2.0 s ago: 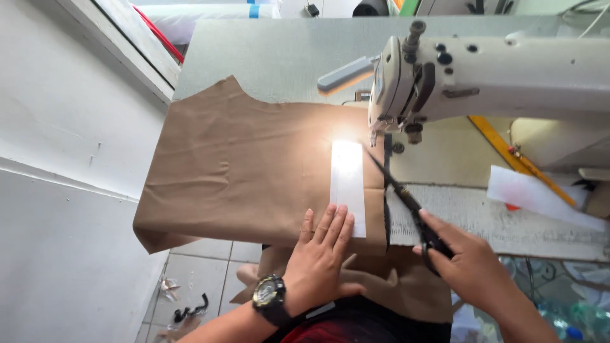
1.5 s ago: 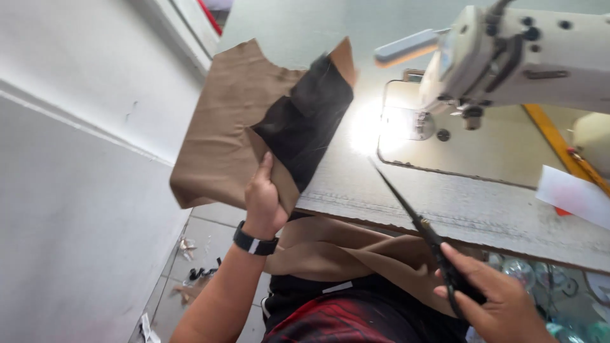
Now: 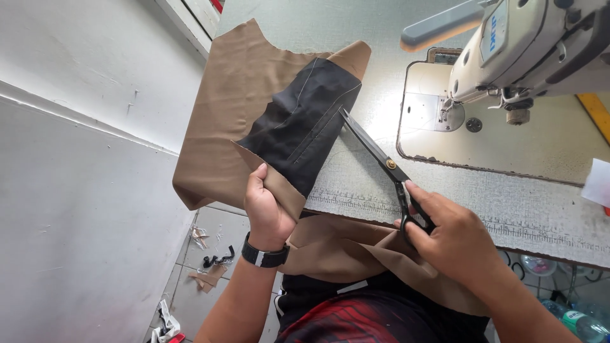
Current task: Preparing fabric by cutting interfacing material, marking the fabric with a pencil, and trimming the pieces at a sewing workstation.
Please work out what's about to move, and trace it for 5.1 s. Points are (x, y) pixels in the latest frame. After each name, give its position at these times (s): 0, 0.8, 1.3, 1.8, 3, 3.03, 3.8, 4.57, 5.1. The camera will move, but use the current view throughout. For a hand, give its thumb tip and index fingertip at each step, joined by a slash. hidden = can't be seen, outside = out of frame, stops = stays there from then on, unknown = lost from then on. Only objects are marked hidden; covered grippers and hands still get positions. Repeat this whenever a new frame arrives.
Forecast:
black tailor's scissors: (393, 169) (388, 142) (537, 202) (558, 195) stops
tan fabric piece with white interfacing: (267, 129) (263, 127) (267, 133) (308, 157) (308, 149) (309, 149) (344, 183) (375, 300) (377, 302)
left hand: (264, 165)/(275, 161) (265, 163)/(277, 153) (320, 199)/(328, 175) (396, 229)/(388, 195) (375, 171)/(381, 159) (374, 170)/(379, 157) (361, 136)/(330, 125) (378, 325)/(390, 306) (400, 318)/(404, 305)
right hand: (407, 226)/(407, 183) (412, 193)/(404, 154) (536, 267)/(552, 234) (425, 202)/(418, 190) (390, 167)/(385, 161) (389, 168)/(384, 161) (394, 184)/(380, 165) outside/(400, 332) (410, 320)/(397, 302)

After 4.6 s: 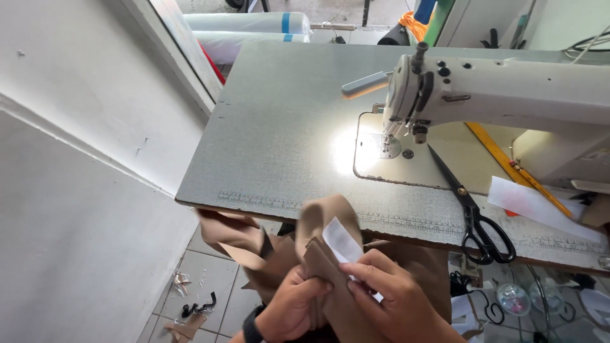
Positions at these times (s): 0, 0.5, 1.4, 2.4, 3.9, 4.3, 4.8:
black tailor's scissors: (464, 196) (464, 196) (464, 196) (462, 197) (410, 322) (402, 322) (398, 322)
tan fabric piece with white interfacing: (326, 257) (330, 268) (337, 260) (337, 248) (323, 233) (330, 236) (336, 242)
left hand: (332, 286)/(341, 273) (347, 278)/(353, 273) (356, 271)/(362, 267) (347, 252)/(347, 249) (345, 248)/(320, 262) (342, 256)/(328, 266) (336, 263)/(323, 269)
right hand: (351, 281)/(338, 266) (354, 278)/(345, 265) (353, 282)/(352, 268) (473, 245)/(475, 221) outside/(420, 330) outside/(411, 328) outside/(404, 327)

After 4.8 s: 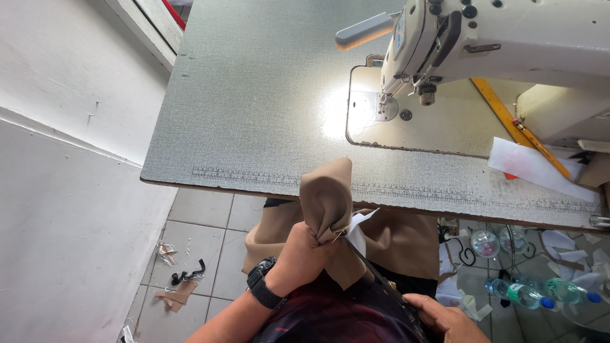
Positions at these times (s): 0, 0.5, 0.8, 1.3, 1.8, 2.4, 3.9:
black tailor's scissors: (395, 293) (398, 292) (401, 288) (401, 290) (401, 288) (403, 285) (397, 275)
tan fabric piece with white interfacing: (331, 219) (336, 217) (333, 212) (331, 214) (340, 217) (341, 208) (344, 205)
left hand: (331, 242)/(318, 249) (343, 242)/(351, 236) (344, 228)/(343, 220) (342, 222)/(344, 214) (354, 233)/(354, 223) (350, 210)/(352, 201) (359, 215)/(362, 208)
right hand: outside/(399, 295) outside/(404, 297) outside/(404, 292) outside/(408, 298) outside/(406, 297) (420, 338)/(410, 299) (416, 335)/(409, 295)

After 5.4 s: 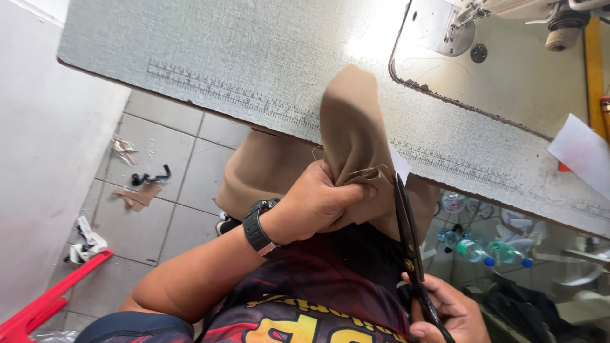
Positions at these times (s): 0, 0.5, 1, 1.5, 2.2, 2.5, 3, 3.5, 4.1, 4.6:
black tailor's scissors: (413, 268) (401, 276) (392, 275) (387, 271) (392, 276) (393, 279) (395, 283) (399, 282) (402, 287) (406, 286)
tan fabric piece with white interfacing: (362, 162) (332, 173) (333, 179) (336, 178) (336, 180) (338, 180) (334, 182) (339, 187) (342, 188) (344, 190)
left hand: (371, 189)/(366, 193) (333, 198)/(344, 181) (335, 206)/(346, 190) (341, 205)/(351, 192) (337, 209)/(343, 190) (340, 210)/(347, 190) (333, 218)/(343, 197) (334, 216)/(343, 203) (331, 221)/(347, 202) (339, 224)/(349, 207)
right hand: (410, 323)/(406, 276) (418, 319)/(402, 278) (403, 330)/(392, 276) (391, 327)/(390, 273) (397, 328)/(393, 273) (407, 326)/(396, 274) (419, 328)/(400, 280) (416, 328)/(405, 275) (434, 329)/(406, 284) (433, 328)/(409, 284)

